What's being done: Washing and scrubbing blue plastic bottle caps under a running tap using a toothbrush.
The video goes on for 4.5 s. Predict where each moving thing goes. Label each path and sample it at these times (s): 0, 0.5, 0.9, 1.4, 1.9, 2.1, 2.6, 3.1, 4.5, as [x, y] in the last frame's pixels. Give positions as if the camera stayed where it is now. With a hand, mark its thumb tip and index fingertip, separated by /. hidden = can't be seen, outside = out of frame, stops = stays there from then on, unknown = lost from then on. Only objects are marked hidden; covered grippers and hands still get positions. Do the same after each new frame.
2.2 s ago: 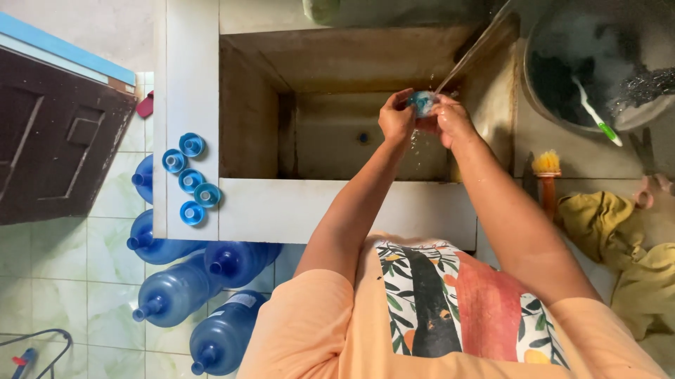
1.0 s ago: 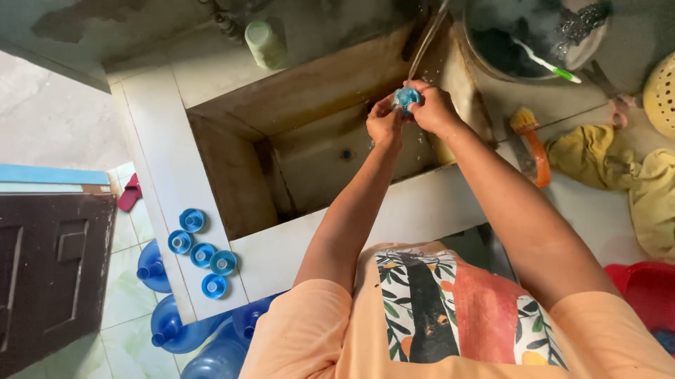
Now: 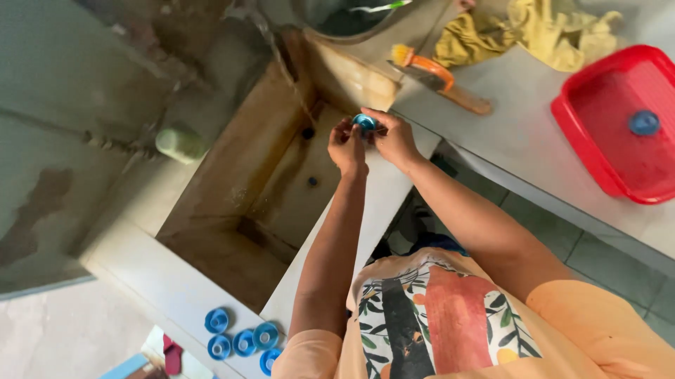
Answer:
blue bottle cap: [364, 124] [591, 148] [659, 197] [659, 174] hidden hidden hidden hidden hidden
blue bottle cap: [266, 335] [266, 335] [266, 335] [266, 335] [266, 335] [266, 335] [293, 224] [300, 191] hidden
left hand: [356, 125]/[349, 119] [567, 148]/[562, 133] [633, 194]/[633, 178] [574, 150]/[578, 135] [408, 149]/[403, 134] [349, 182]/[341, 171] [289, 260]/[274, 248] [302, 218]/[287, 211] [371, 99]/[355, 85]
right hand: [369, 132]/[362, 109] [574, 159]/[592, 134] [641, 201]/outside [569, 164]/[583, 140] [411, 150]/[411, 125] [355, 182]/[347, 162] [292, 261]/[275, 246] [306, 214]/[286, 201] [383, 77]/[382, 73]

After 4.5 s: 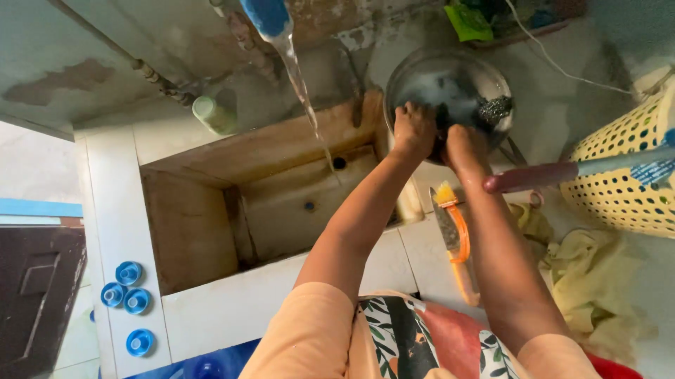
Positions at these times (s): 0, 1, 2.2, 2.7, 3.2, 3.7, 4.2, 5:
blue bottle cap: hidden [317, 196] [409, 165] [390, 175] [369, 185] [291, 202] [286, 201] [288, 208]
white and green toothbrush: hidden [360, 187] [454, 137] [427, 160] [401, 182] [360, 210] [361, 199] [357, 196]
left hand: [434, 131]/[430, 112] [303, 179]/[330, 169] [390, 137]/[425, 146] [432, 134]/[427, 124] [384, 177]/[386, 172] [291, 163]/[301, 180] [283, 158]/[302, 180] [285, 162]/[311, 183]
right hand: [459, 116]/[459, 113] [356, 208]/[342, 193] [456, 152]/[452, 138] [465, 136]/[461, 136] [400, 187]/[408, 190] [340, 218]/[350, 216] [339, 211]/[347, 209] [334, 213]/[344, 211]

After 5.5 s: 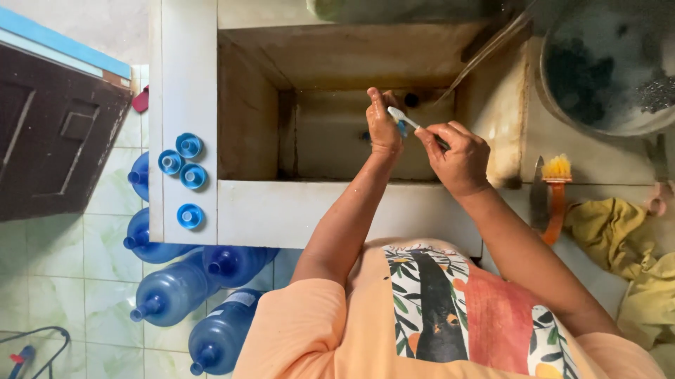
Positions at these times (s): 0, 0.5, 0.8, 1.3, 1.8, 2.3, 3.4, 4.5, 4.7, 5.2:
blue bottle cap: [401, 125] [502, 100] [553, 55] [448, 125] [370, 120] [376, 116] [385, 115] [387, 106] [393, 107] [389, 114]
white and green toothbrush: [419, 128] [545, 93] [515, 112] [470, 139] [408, 146] [416, 141] [404, 127] [410, 132] [413, 113] [417, 115]
left hand: [370, 88]/[388, 112] [483, 53]/[498, 87] [580, 26]/[545, 44] [429, 96]/[457, 118] [334, 100]/[367, 114] [328, 97]/[361, 101] [351, 80]/[378, 103] [358, 83]/[388, 83] [364, 89]/[400, 77] [351, 95]/[394, 82]
right hand: [420, 131]/[431, 133] [551, 98]/[557, 102] [556, 67]/[558, 72] [477, 150]/[475, 150] [412, 152]/[418, 149] [418, 144]/[424, 141] [411, 130]/[417, 127] [416, 137]/[422, 136] [416, 121]/[426, 126] [419, 123]/[429, 123]

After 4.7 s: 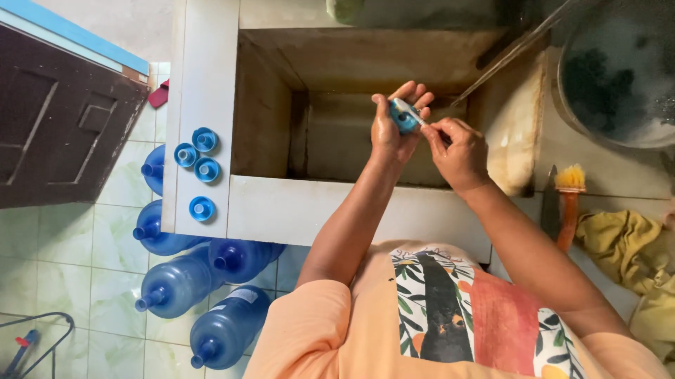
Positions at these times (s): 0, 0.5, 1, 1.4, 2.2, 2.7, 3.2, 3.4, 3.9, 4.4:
blue bottle cap: [404, 116] [400, 123] [389, 120] [393, 120] [409, 128] [395, 124] [409, 123] [401, 124] [397, 121] [405, 122]
white and green toothbrush: [423, 123] [427, 126] [434, 131] [417, 142] [429, 134] [415, 145] [433, 127] [428, 141] [436, 144] [438, 148]
left hand: [376, 97]/[412, 86] [363, 102]/[406, 91] [353, 102]/[392, 95] [363, 114]/[389, 104] [393, 93]/[423, 117] [361, 98]/[392, 108] [385, 99]/[409, 120] [379, 100]/[410, 118] [379, 92]/[388, 113] [383, 100]/[412, 100]
right hand: [426, 131]/[435, 136] [429, 133]/[439, 134] [434, 141]/[440, 141] [427, 141]/[435, 141] [436, 138]/[444, 140] [418, 145]/[408, 160] [432, 136]/[437, 139] [429, 145]/[435, 146] [442, 149]/[443, 145] [441, 157]/[442, 157]

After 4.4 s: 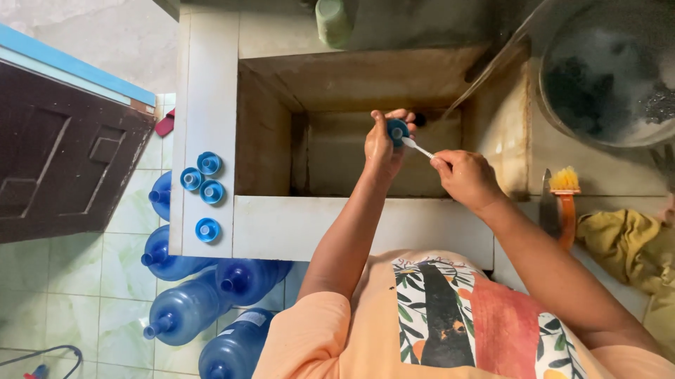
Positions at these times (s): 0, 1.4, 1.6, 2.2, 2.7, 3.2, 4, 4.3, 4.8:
blue bottle cap: [397, 132] [391, 146] [383, 137] [387, 123] [389, 130] [382, 165] [390, 139] [386, 137] [390, 131]
white and green toothbrush: [429, 155] [413, 140] [403, 165] [394, 147] [397, 152] [402, 145] [412, 138] [407, 142] [404, 143]
left hand: [373, 112]/[402, 110] [377, 117]/[397, 143] [370, 115]/[393, 133] [357, 109]/[388, 110] [362, 105]/[395, 119] [385, 127]/[396, 161] [372, 110]/[406, 126] [343, 126]/[379, 121] [341, 110]/[389, 116]
right hand: [432, 164]/[433, 163] [421, 145]/[422, 136] [408, 170]/[415, 172] [397, 151]/[401, 167] [404, 160]/[403, 172] [408, 145]/[412, 144] [411, 146]/[425, 147] [405, 151]/[415, 156] [403, 148]/[406, 143]

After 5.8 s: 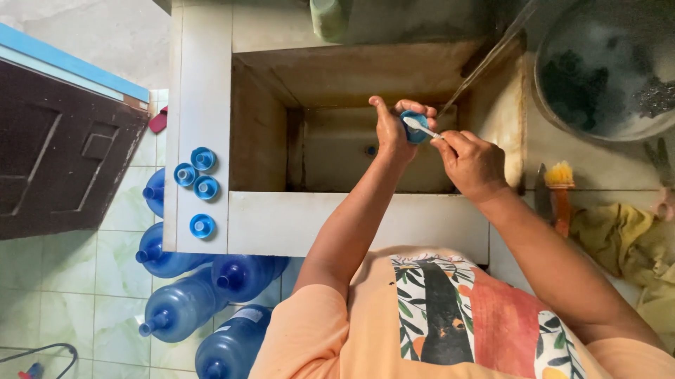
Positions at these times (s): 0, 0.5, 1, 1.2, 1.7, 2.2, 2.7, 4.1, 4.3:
blue bottle cap: [415, 126] [415, 128] [417, 131] [417, 121] [453, 120] hidden hidden [447, 123] [454, 130]
white and green toothbrush: [433, 135] [443, 150] [439, 135] [440, 145] [576, 101] [591, 101] stops
orange brush with yellow bristles: [561, 198] [561, 198] [561, 198] [561, 198] [561, 198] [561, 198] [561, 198] [533, 175] [534, 136]
left hand: [367, 98]/[413, 110] [368, 97]/[420, 115] [400, 89]/[415, 116] [404, 87]/[414, 103] [463, 98]/[458, 105] [438, 79]/[450, 87] [440, 60]/[459, 59] [435, 97]/[455, 106] [453, 101]/[457, 115]
right hand: [436, 144]/[444, 140] [445, 156]/[454, 155] [442, 142]/[451, 141] [443, 153]/[454, 158] [569, 115]/[563, 118] [459, 81]/[448, 79] [440, 59]/[431, 54] [534, 178]/[538, 174] [540, 142]/[540, 136]

